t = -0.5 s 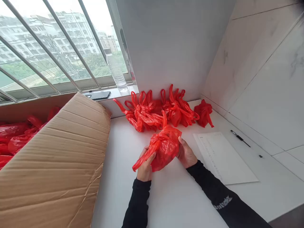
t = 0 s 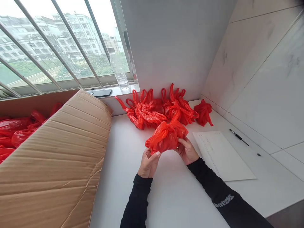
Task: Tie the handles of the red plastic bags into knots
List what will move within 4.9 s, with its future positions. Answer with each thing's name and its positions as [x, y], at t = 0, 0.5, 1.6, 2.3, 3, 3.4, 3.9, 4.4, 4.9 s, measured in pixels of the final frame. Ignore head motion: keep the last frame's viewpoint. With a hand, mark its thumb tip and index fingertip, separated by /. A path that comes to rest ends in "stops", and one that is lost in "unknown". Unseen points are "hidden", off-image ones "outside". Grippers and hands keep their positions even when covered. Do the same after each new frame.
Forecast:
knotted red plastic bag: [166, 136] [166, 139] [166, 145] [169, 139] [164, 140] [162, 140] [160, 142] [158, 143] [157, 145]
left hand: [159, 151]/[158, 140] [157, 147]/[157, 142] [155, 150]/[159, 148] [165, 152]/[162, 141] [154, 145]/[155, 140] [152, 144]/[152, 138] [156, 146]/[152, 137] [154, 144]/[154, 139] [158, 147]/[155, 140]
right hand: [177, 138]/[177, 130] [173, 140]/[172, 132] [172, 142]/[174, 133] [176, 138]/[178, 131] [174, 139]/[172, 134] [172, 142]/[171, 136] [172, 140]/[169, 136] [168, 147]/[169, 138] [170, 144]/[169, 142]

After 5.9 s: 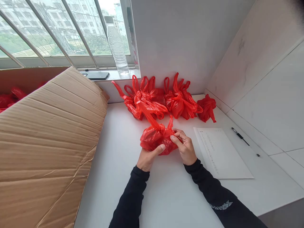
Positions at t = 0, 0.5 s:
left hand: [164, 145]/[160, 131] [157, 141]/[154, 131]

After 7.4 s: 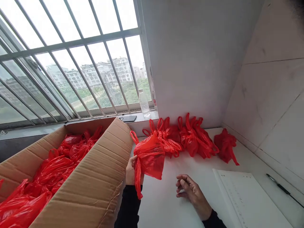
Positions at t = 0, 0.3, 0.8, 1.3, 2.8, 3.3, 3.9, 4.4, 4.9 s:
knotted red plastic bag: hidden [175, 183] [187, 171] [182, 169] [183, 175] [184, 183] [182, 193] [180, 193] [181, 189]
right hand: [183, 180]/[177, 179] [189, 177]/[184, 172] [201, 168]/[196, 163] [198, 171]/[192, 164] [188, 182]/[186, 181] [188, 183]/[185, 181] [186, 196]/[183, 190] [184, 196]/[180, 187] [185, 192]/[183, 186]

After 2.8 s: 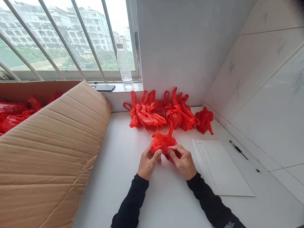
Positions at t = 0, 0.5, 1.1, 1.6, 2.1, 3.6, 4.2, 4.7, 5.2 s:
knotted red plastic bag: [164, 146] [165, 152] [162, 161] [160, 161] [161, 158] [167, 156] [170, 158] stops
left hand: [162, 150]/[161, 152] [162, 150]/[161, 150] [163, 154]/[164, 154] [159, 150]/[161, 154] [156, 150]/[160, 148] [164, 159]/[161, 143] [160, 150]/[160, 157] [162, 150]/[161, 154] [159, 149]/[159, 154]
right hand: [169, 151]/[166, 151] [169, 151]/[165, 151] [166, 163]/[163, 158] [165, 163]/[160, 156] [165, 160]/[163, 155] [174, 148]/[171, 148] [171, 152]/[169, 150] [172, 152]/[169, 149] [170, 155]/[168, 152]

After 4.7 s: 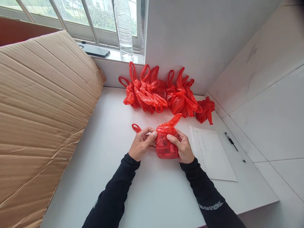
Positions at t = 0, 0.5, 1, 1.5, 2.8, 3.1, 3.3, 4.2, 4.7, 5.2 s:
knotted red plastic bag: [167, 141] [165, 142] [165, 142] [159, 140] [160, 137] [153, 139] [149, 140] [158, 131] [151, 126] [152, 124]
left hand: [158, 132]/[156, 137] [156, 131]/[154, 136] [156, 130]/[154, 136] [151, 127]/[150, 128] [156, 134]/[154, 127] unknown
right hand: [168, 136]/[166, 133] [166, 139]/[165, 136] [167, 138]/[164, 138] [167, 136]/[164, 135] [170, 134]/[167, 136] [167, 133]/[162, 131] [165, 136]/[160, 134] [166, 134]/[163, 128] [162, 139]/[159, 133] [166, 135]/[164, 132]

